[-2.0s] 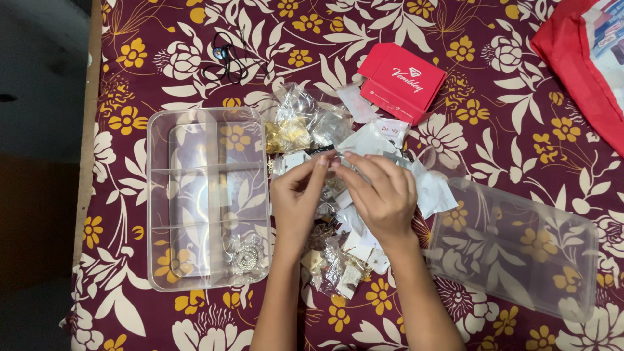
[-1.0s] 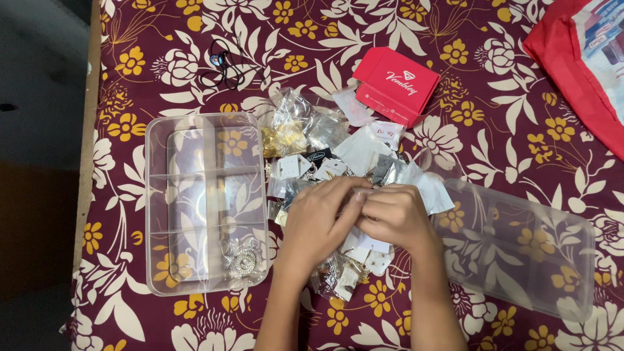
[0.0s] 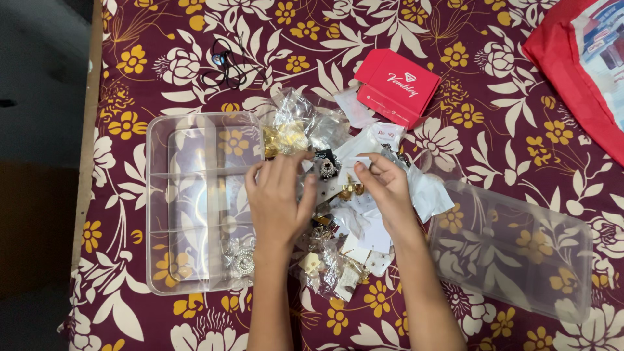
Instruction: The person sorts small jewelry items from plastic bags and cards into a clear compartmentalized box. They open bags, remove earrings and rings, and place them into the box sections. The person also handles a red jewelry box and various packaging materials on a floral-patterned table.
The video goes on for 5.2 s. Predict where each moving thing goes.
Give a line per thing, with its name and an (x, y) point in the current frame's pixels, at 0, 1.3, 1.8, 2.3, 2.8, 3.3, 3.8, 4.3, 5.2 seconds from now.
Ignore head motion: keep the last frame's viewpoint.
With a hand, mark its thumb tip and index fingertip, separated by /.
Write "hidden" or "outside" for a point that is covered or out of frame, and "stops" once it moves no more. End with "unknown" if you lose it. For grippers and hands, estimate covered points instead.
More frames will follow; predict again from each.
gold hoop earrings on white card: (351, 179) (354, 187) (357, 186) (363, 180) (360, 189) (358, 194) (352, 194) (347, 200) (365, 182)
left hand: (311, 171)/(305, 154) (336, 182)/(337, 165) (334, 182)/(344, 175) (339, 173)/(370, 201) (344, 178)/(371, 205) (342, 174)/(374, 196) (338, 171)/(366, 200) (338, 166)/(369, 185) (354, 197)/(363, 198)
right hand: (357, 165)/(351, 158) (381, 191)/(373, 176) (368, 195)/(371, 182) (368, 189)/(381, 177) (366, 197)/(368, 192) (359, 193)/(356, 175) (353, 196)/(353, 173) (349, 206)/(349, 184) (377, 183)/(378, 169)

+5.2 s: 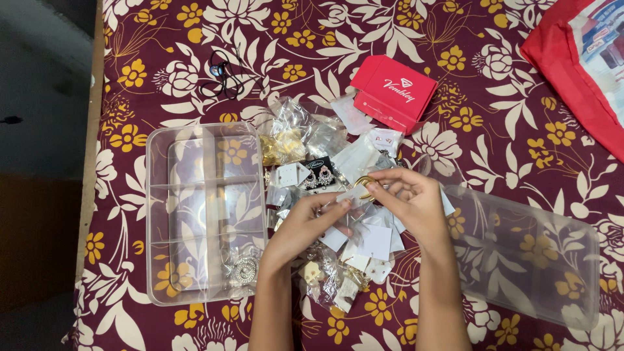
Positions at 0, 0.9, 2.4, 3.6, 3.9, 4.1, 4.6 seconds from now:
gold hoop earrings on white card: (360, 189) (344, 196) (335, 200) (340, 188) (340, 190) stops
clear plastic bag with white header: (343, 218) (334, 216) (329, 219) (338, 200) (336, 203) stops
left hand: (348, 205)/(358, 206) (336, 193)/(345, 197) (328, 179)/(338, 167) (335, 183)/(338, 167) (332, 181)/(334, 167) stops
right hand: (372, 190)/(373, 176) (360, 191)/(358, 182) (337, 204)/(338, 187) (351, 187)/(351, 166) (351, 188)/(351, 170) (349, 188)/(348, 171) (350, 186)/(352, 161)

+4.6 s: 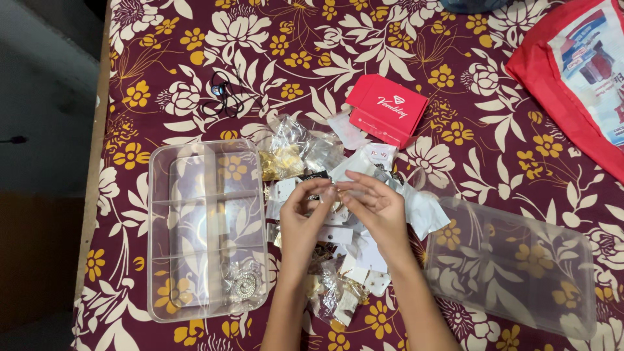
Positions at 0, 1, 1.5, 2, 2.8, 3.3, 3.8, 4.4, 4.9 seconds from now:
gold hoop earrings on white card: (337, 206) (338, 212) (337, 212) (337, 206) (332, 211) (361, 252) (347, 223) (332, 191) (330, 192)
clear plastic bag with white header: (335, 217) (336, 223) (335, 224) (337, 217) (329, 222) (351, 254) (338, 225) (326, 182) (325, 182)
left hand: (331, 195)/(328, 183) (324, 196)/(330, 187) (322, 194)/(327, 187) (321, 193)/(325, 183) (319, 193)/(326, 184) (332, 200)/(340, 201) (306, 183)/(324, 188) (311, 187)/(312, 180) (311, 186)/(317, 185)
right hand: (346, 198)/(348, 174) (359, 202)/(352, 194) (367, 205)/(350, 198) (346, 198)/(348, 190) (354, 212)/(338, 199) (342, 211)/(335, 197) (346, 250)/(341, 233) (361, 191)/(361, 179) (346, 201)/(349, 189)

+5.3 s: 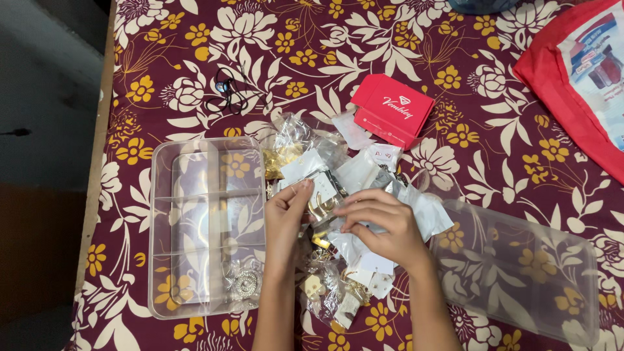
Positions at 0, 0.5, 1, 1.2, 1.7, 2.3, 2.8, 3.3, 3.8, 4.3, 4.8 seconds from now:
gold hoop earrings on white card: (323, 198) (335, 197) (333, 198) (333, 195) (336, 198) (337, 197) (343, 192) (341, 191) (344, 189) (346, 187) (324, 209)
clear plastic bag with white header: (316, 186) (329, 187) (328, 187) (329, 185) (332, 187) (334, 185) (342, 180) (340, 179) (350, 169) (355, 174) (322, 197)
left hand: (308, 184)/(316, 188) (326, 191)/(329, 196) (321, 190)/(329, 192) (331, 200)/(331, 195) (334, 223)/(336, 206) (327, 214)/(332, 191) (338, 206)/(350, 195) (331, 199)/(348, 194) (331, 189)/(323, 164) (332, 197)/(324, 183) (207, 185)/(202, 172)
right hand: (346, 225)/(345, 223) (348, 220)/(352, 219) (346, 227)/(345, 218) (347, 221)/(348, 215) (345, 222)/(350, 212) (347, 216)/(350, 207) (352, 209)/(357, 199) (358, 201)/(360, 176) (342, 203)/(351, 175) (364, 184)/(358, 178) (341, 202)/(350, 190)

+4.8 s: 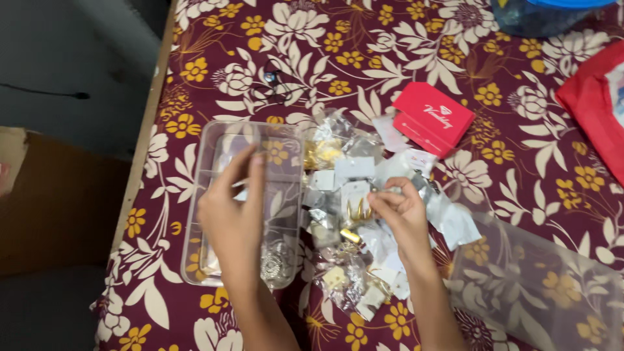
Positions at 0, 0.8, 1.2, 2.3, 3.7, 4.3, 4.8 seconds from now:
gold hoop earrings on white card: (356, 202) (254, 202) (252, 202) hidden (270, 204) stops
clear plastic bag with white header: (355, 190) (252, 192) (253, 192) hidden (271, 194) stops
translucent white plastic pouch: (386, 174) (386, 174) (386, 174) (377, 180) (437, 200) (401, 191) (407, 196)
left hand: (259, 162)/(251, 149) (228, 183)/(229, 176) (234, 184)/(235, 174) (278, 178)/(281, 168) (409, 204)/(403, 182) (387, 194)/(387, 183) (403, 212)/(399, 185)
right hand: (373, 197)/(382, 187) (263, 198)/(264, 192) (265, 209)/(265, 195) (371, 171)/(370, 163) (459, 188)/(460, 183) (433, 182)/(427, 173) (423, 189)/(430, 170)

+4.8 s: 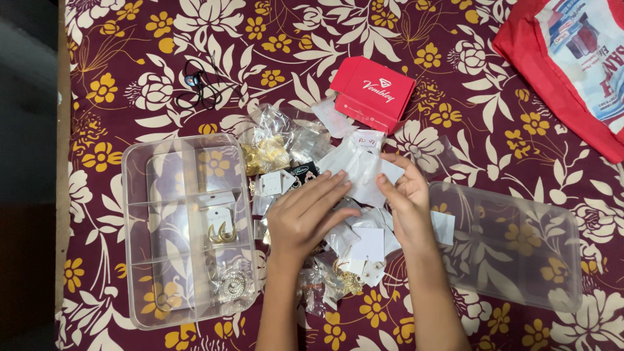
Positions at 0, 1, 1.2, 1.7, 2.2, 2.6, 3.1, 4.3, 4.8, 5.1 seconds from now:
translucent white plastic pouch: (373, 179) (363, 186) (362, 186) (343, 178) (341, 189) (337, 193) (358, 190) (350, 204) (351, 212) (338, 226)
left hand: (356, 210)/(346, 183) (345, 187)/(346, 180) (342, 186)/(344, 180) (297, 174)/(309, 175) (316, 181)/(320, 183) (327, 187)/(325, 191) (370, 236)/(354, 167) (341, 200)/(345, 184) (360, 218)/(360, 192) (365, 237)/(361, 211)
right hand: (379, 177)/(383, 155) (365, 185)/(369, 171) (364, 185)/(368, 171) (355, 185)/(362, 165) (358, 214)/(337, 206) (342, 207)/(339, 201) (371, 186)/(374, 182) (350, 213)/(345, 195) (351, 223)/(341, 219) (353, 235)/(333, 222)

